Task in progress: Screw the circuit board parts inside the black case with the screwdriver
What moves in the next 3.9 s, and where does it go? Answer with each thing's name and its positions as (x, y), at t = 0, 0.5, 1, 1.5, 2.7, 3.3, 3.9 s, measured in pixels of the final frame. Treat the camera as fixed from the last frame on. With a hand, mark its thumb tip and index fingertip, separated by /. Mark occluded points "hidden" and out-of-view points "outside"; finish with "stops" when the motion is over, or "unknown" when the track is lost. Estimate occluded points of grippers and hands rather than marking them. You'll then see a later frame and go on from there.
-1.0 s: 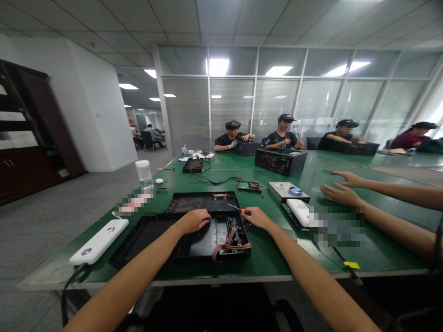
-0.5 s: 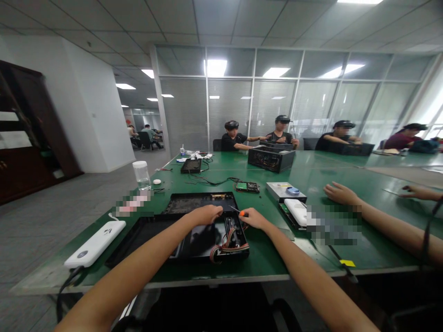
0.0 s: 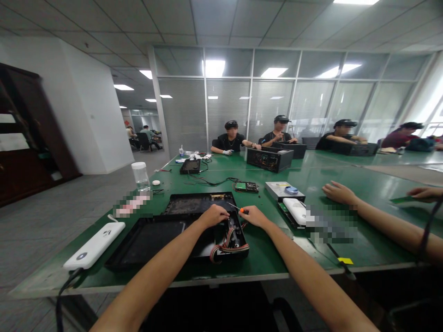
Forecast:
orange and black screwdriver: (241, 210) (249, 199) (247, 201) (243, 209) (237, 209) (232, 207) (233, 209)
right hand: (240, 214)/(243, 219) (251, 208)/(251, 204) (256, 197)/(257, 198) (250, 203)/(251, 204) (241, 206)/(241, 203) (231, 195)/(241, 198) (235, 195)/(241, 200)

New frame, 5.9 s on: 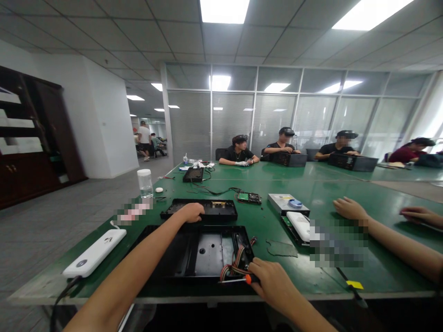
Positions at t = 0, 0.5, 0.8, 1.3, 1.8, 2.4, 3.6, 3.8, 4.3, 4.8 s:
orange and black screwdriver: (247, 279) (248, 238) (248, 223) (245, 220) (246, 220) (246, 221) (245, 220) (245, 220) (245, 218) (245, 215)
black case half with ribbon cables: (192, 254) (192, 206) (190, 214) (189, 210) stops
black case half with narrow circuit board: (201, 209) (191, 230) (186, 248) (186, 253) (184, 243) stops
left hand: (201, 219)/(204, 217) (190, 255)/(189, 258) (184, 276)/(185, 279) (184, 282)/(186, 282) (225, 255)/(229, 249) (230, 253)/(235, 257) (227, 228)/(228, 230) (227, 229)/(228, 232) (227, 229)/(229, 232) (226, 229)/(229, 228)
right hand: (256, 282)/(252, 278) (236, 231)/(232, 230) (252, 224)/(250, 222) (244, 225)/(246, 229) (245, 224)/(248, 229) (245, 225)/(248, 230) (244, 224)/(246, 228) (244, 224)/(246, 229) (245, 224)/(245, 219) (255, 208)/(255, 208)

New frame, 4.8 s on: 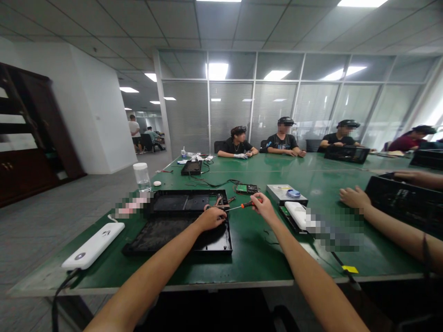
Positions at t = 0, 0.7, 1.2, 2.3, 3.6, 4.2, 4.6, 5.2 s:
orange and black screwdriver: (242, 206) (239, 210) (233, 206) (224, 199) (224, 257) (216, 221) (225, 215) (237, 206)
black case half with ribbon cables: (186, 202) (186, 202) (186, 202) (186, 202) (189, 199) (188, 190) (187, 215) (188, 224)
black case half with narrow circuit board: (182, 235) (182, 235) (182, 235) (182, 235) (187, 232) (186, 226) (198, 193) (198, 194)
left hand: (223, 220)/(226, 219) (224, 221)/(227, 217) (223, 221)/(227, 216) (221, 216)/(224, 213) (197, 209)/(196, 204) (200, 203)/(200, 200) (192, 230)/(193, 229) (202, 211)/(196, 212)
right hand: (253, 198)/(252, 199) (248, 202)/(247, 204) (237, 195)/(242, 199) (221, 194)/(230, 194) (236, 255)/(227, 248) (225, 219)/(224, 220) (246, 209)/(239, 203) (238, 210)/(240, 215)

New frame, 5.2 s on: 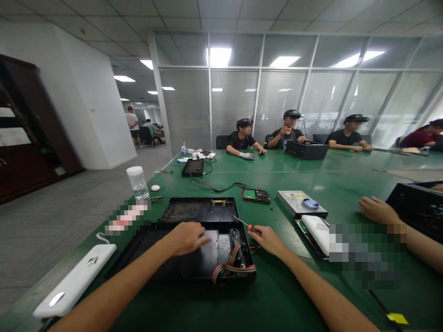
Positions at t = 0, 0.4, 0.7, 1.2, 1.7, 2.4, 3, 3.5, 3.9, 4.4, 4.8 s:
orange and black screwdriver: (250, 227) (252, 225) (253, 227) (251, 228) (256, 221) (257, 221) (257, 222) (256, 222) (254, 224) (252, 225) (242, 221)
left hand: (208, 241)/(201, 239) (206, 227)/(212, 220) (210, 227)/(212, 229) (218, 220)/(218, 221) (232, 229)/(235, 227) (232, 229)/(234, 230) stops

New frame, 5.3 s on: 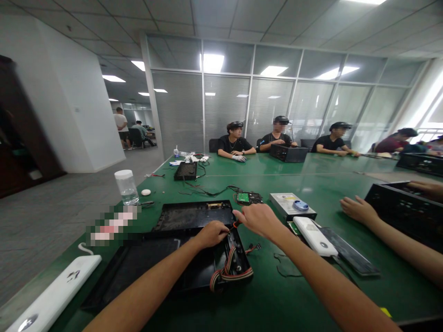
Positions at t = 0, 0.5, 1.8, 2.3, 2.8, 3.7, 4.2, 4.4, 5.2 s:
orange and black screwdriver: (235, 225) (261, 214) (268, 319) (266, 292) (258, 263) (250, 231) (256, 227) (263, 213) (253, 233)
black case half with ribbon cables: (181, 262) (181, 262) (191, 269) (190, 264) (189, 246) (186, 223) stops
black case half with narrow circuit board: (195, 216) (195, 216) (198, 216) (197, 207) (190, 248) (188, 274) stops
left hand: (227, 236)/(230, 236) (227, 235)/(230, 235) (204, 231)/(206, 222) (206, 223)/(203, 219) (197, 287)/(196, 279) (207, 237)/(203, 232) (206, 243)/(203, 242) (217, 244)/(220, 241) (229, 260)/(228, 263)
right hand: (237, 214)/(246, 218) (274, 216)/(269, 222) (267, 311)/(258, 303) (267, 290)/(264, 290) unknown

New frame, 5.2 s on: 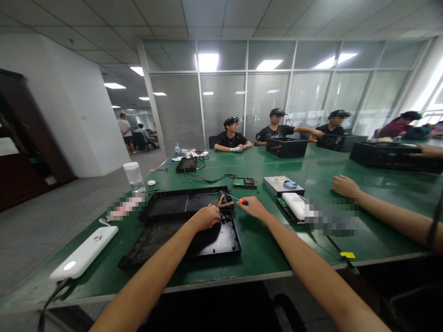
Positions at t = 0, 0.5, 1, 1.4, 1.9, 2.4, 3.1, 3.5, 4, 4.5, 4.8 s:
orange and black screwdriver: (241, 201) (238, 204) (235, 210) (239, 200) (236, 197) (245, 206) (236, 204) (227, 201) (229, 203) (224, 205) (225, 206)
left hand: (219, 220)/(219, 224) (221, 211)/(222, 213) (225, 216)/(225, 216) (223, 218)/(224, 219) (223, 220)/(223, 221) (222, 220)/(224, 218) stops
right hand: (238, 204)/(242, 208) (235, 210)/(238, 216) (231, 215)/(232, 220) (236, 204)/(237, 208) (239, 206)/(239, 200) (245, 193)/(248, 195) (238, 195)/(241, 198) (224, 191)/(231, 191) (228, 195)/(234, 193) (222, 199)/(228, 195) (223, 200)/(233, 198)

